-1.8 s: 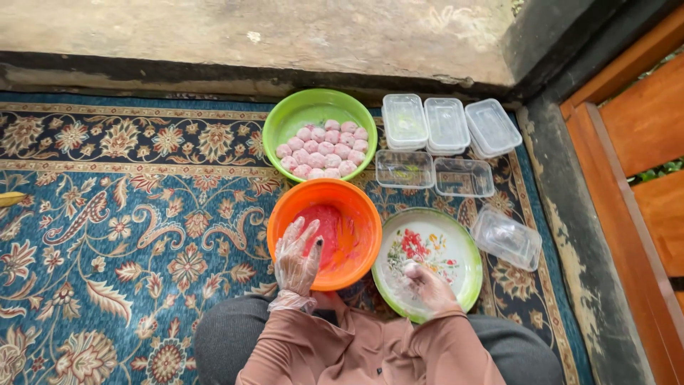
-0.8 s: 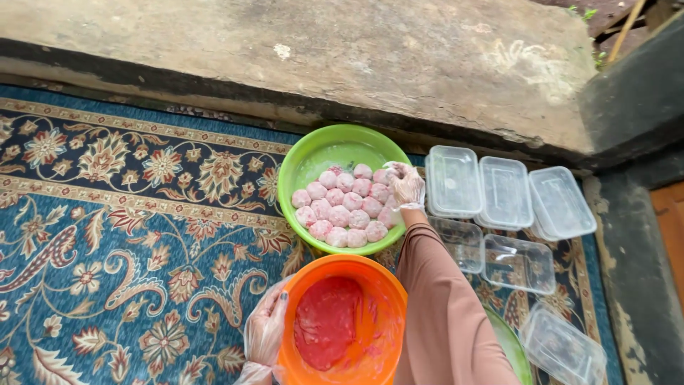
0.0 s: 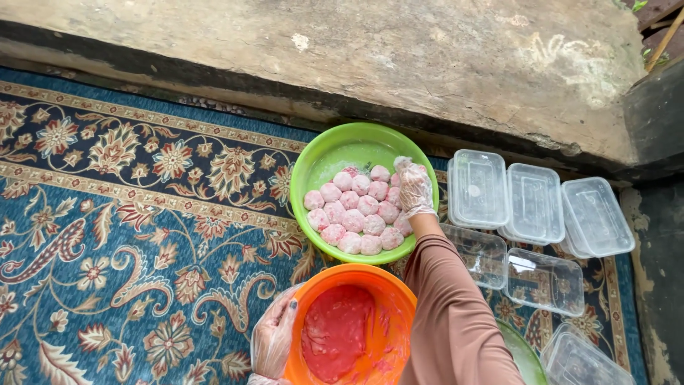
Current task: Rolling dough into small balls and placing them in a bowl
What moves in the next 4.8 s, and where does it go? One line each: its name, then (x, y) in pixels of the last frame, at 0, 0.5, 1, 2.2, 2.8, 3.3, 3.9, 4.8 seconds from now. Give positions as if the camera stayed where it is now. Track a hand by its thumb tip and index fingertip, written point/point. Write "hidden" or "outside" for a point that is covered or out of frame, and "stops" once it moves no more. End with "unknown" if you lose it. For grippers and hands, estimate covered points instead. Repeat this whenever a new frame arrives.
orange plastic bowl: (351, 332) (359, 353) (357, 350) (356, 347) (359, 343) (361, 341) (359, 351) (361, 347)
left hand: (296, 298)/(306, 288) (300, 305)/(305, 291) (307, 333)/(294, 304) (301, 334)/(295, 303) (305, 333)/(300, 300) (305, 333)/(299, 301) (303, 337)/(291, 305) (347, 345)/(351, 342)
right hand: (408, 177)/(397, 158) (438, 213)/(436, 201) (357, 378)/(369, 322) (359, 355)/(359, 330) (356, 346)/(359, 329) (366, 332)/(356, 320) (358, 324)/(361, 308) (363, 325)/(362, 324)

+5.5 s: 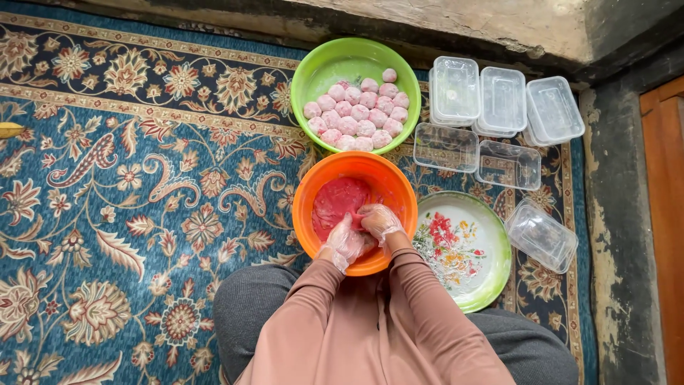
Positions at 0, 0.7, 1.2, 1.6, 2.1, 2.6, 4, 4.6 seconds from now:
piece of pink dough: (357, 220) (366, 227) (406, 225) (412, 242) (432, 266) (444, 274) (445, 279) (431, 261)
left hand: (352, 207)/(375, 220) (364, 218)/(364, 216) (354, 209)/(358, 214) (403, 230)/(403, 218) (435, 267)/(441, 253) (437, 268)/(441, 262) (411, 273)/(413, 270) (439, 266)/(436, 251)
right hand: (364, 223)/(354, 217) (368, 237)/(359, 231) (404, 238)/(403, 224) (425, 264)/(414, 232) (461, 277)/(447, 260) (448, 299)/(455, 242) (479, 284)/(476, 269) (450, 296)/(450, 253)

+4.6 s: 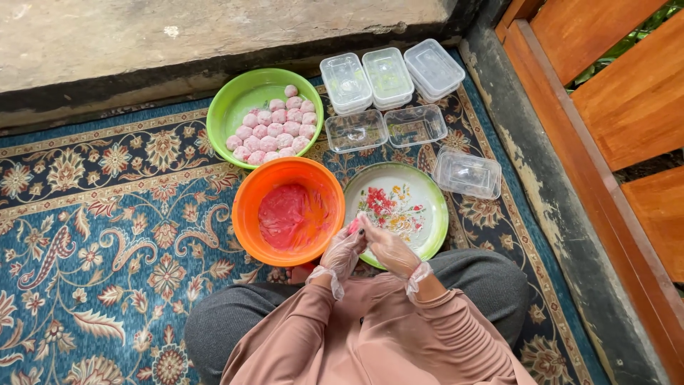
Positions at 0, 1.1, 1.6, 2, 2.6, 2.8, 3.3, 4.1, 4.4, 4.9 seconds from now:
piece of pink dough: (355, 227) (366, 235) (366, 226) (359, 231) (360, 238) (367, 240) (368, 228) (361, 237) (365, 235) (369, 234)
left hand: (366, 229)/(364, 218) (346, 236)/(344, 236) (363, 230)/(364, 223) (363, 230)/(363, 225) (354, 233)/(357, 232) (349, 234)/(352, 235) (348, 228)/(355, 226) (355, 231)/(358, 234) (350, 229)/(353, 231) (338, 232)/(342, 233)
right hand: (374, 248)/(363, 213) (386, 235)/(382, 223) (378, 240)/(372, 213) (368, 240)/(365, 209) (368, 240)/(364, 231) (378, 240)/(377, 228) (387, 227)/(382, 217) (355, 246)/(351, 224) (373, 237)/(369, 226) (396, 227)/(397, 221)

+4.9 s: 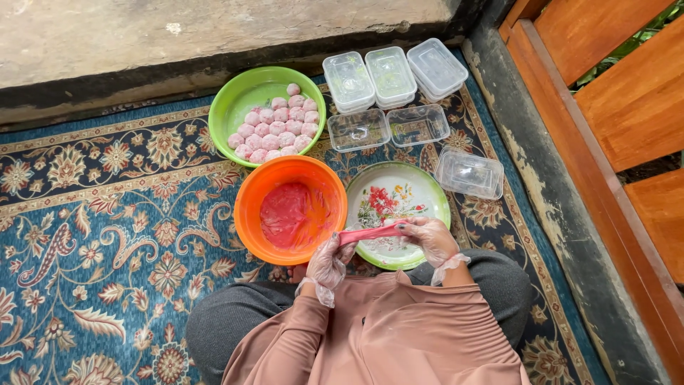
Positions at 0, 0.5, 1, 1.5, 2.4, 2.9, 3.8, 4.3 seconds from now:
left hand: (339, 231)/(343, 232) (369, 231)/(368, 226) (362, 232)/(364, 234) (345, 233)/(343, 237) (370, 238)/(369, 236) (361, 241)/(361, 241) (368, 231)/(366, 231) (365, 237)/(369, 244)
right hand: (398, 227)/(399, 220) (379, 250)/(370, 217) (366, 240)/(361, 228) (395, 229)/(393, 225) (361, 253)/(358, 220) (384, 243)/(380, 232) (374, 249)/(369, 220) (363, 244)/(355, 232)

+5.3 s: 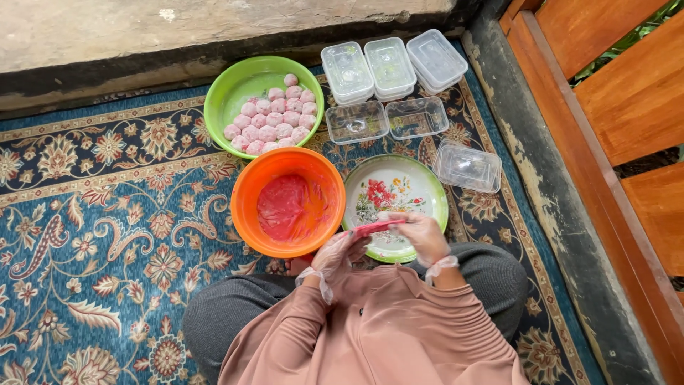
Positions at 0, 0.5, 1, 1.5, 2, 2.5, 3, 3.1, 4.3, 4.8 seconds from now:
piece of pink dough: (374, 227) (360, 230) (369, 235) (375, 235) (357, 232) (358, 241) (376, 237) (377, 238) (365, 241) (374, 238)
left hand: (356, 231)/(359, 231) (367, 228)/(368, 226) (362, 230)/(363, 234) (347, 232)/(348, 236) (368, 235)/(370, 228) (372, 238)/(370, 241) (360, 232)/(358, 237) (356, 232)/(355, 236) (366, 234)/(373, 236) (357, 231)/(360, 236)
right hand: (389, 227)/(388, 214) (375, 241)/(371, 210) (377, 235)/(371, 225) (403, 229)/(401, 219) (367, 244)/(362, 218) (366, 242)/(359, 233) (390, 238)/(387, 228) (397, 237)/(395, 228) (363, 247)/(356, 231) (389, 240)/(388, 230)

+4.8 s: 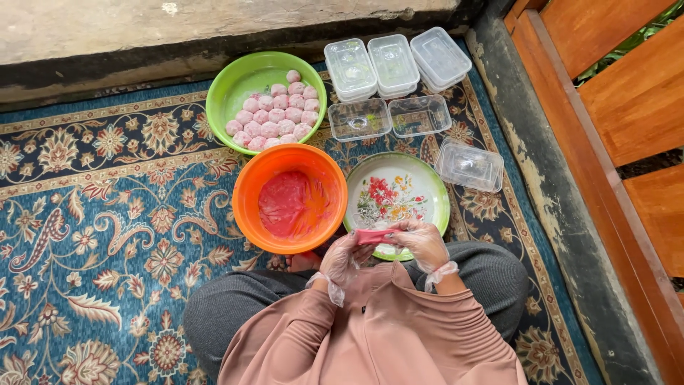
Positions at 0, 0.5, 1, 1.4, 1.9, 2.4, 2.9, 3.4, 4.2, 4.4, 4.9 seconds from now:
left hand: (359, 229)/(361, 235) (348, 228)/(352, 231) (376, 233)/(377, 224) (372, 232)/(374, 232) (358, 231)/(361, 235) (366, 231)/(369, 231) (372, 230)/(376, 231) (368, 231)/(370, 234) (374, 234)/(376, 232) (381, 236)/(381, 231) (372, 233)/(374, 236)
right hand: (391, 239)/(389, 229) (406, 230)/(404, 220) (380, 250)/(367, 220) (366, 246)/(361, 226) (398, 237)/(392, 227) (404, 233)/(397, 218) (373, 244)/(376, 208) (377, 243)/(373, 232) (395, 238)/(386, 219) (380, 240)/(373, 213) (378, 243)/(370, 234)

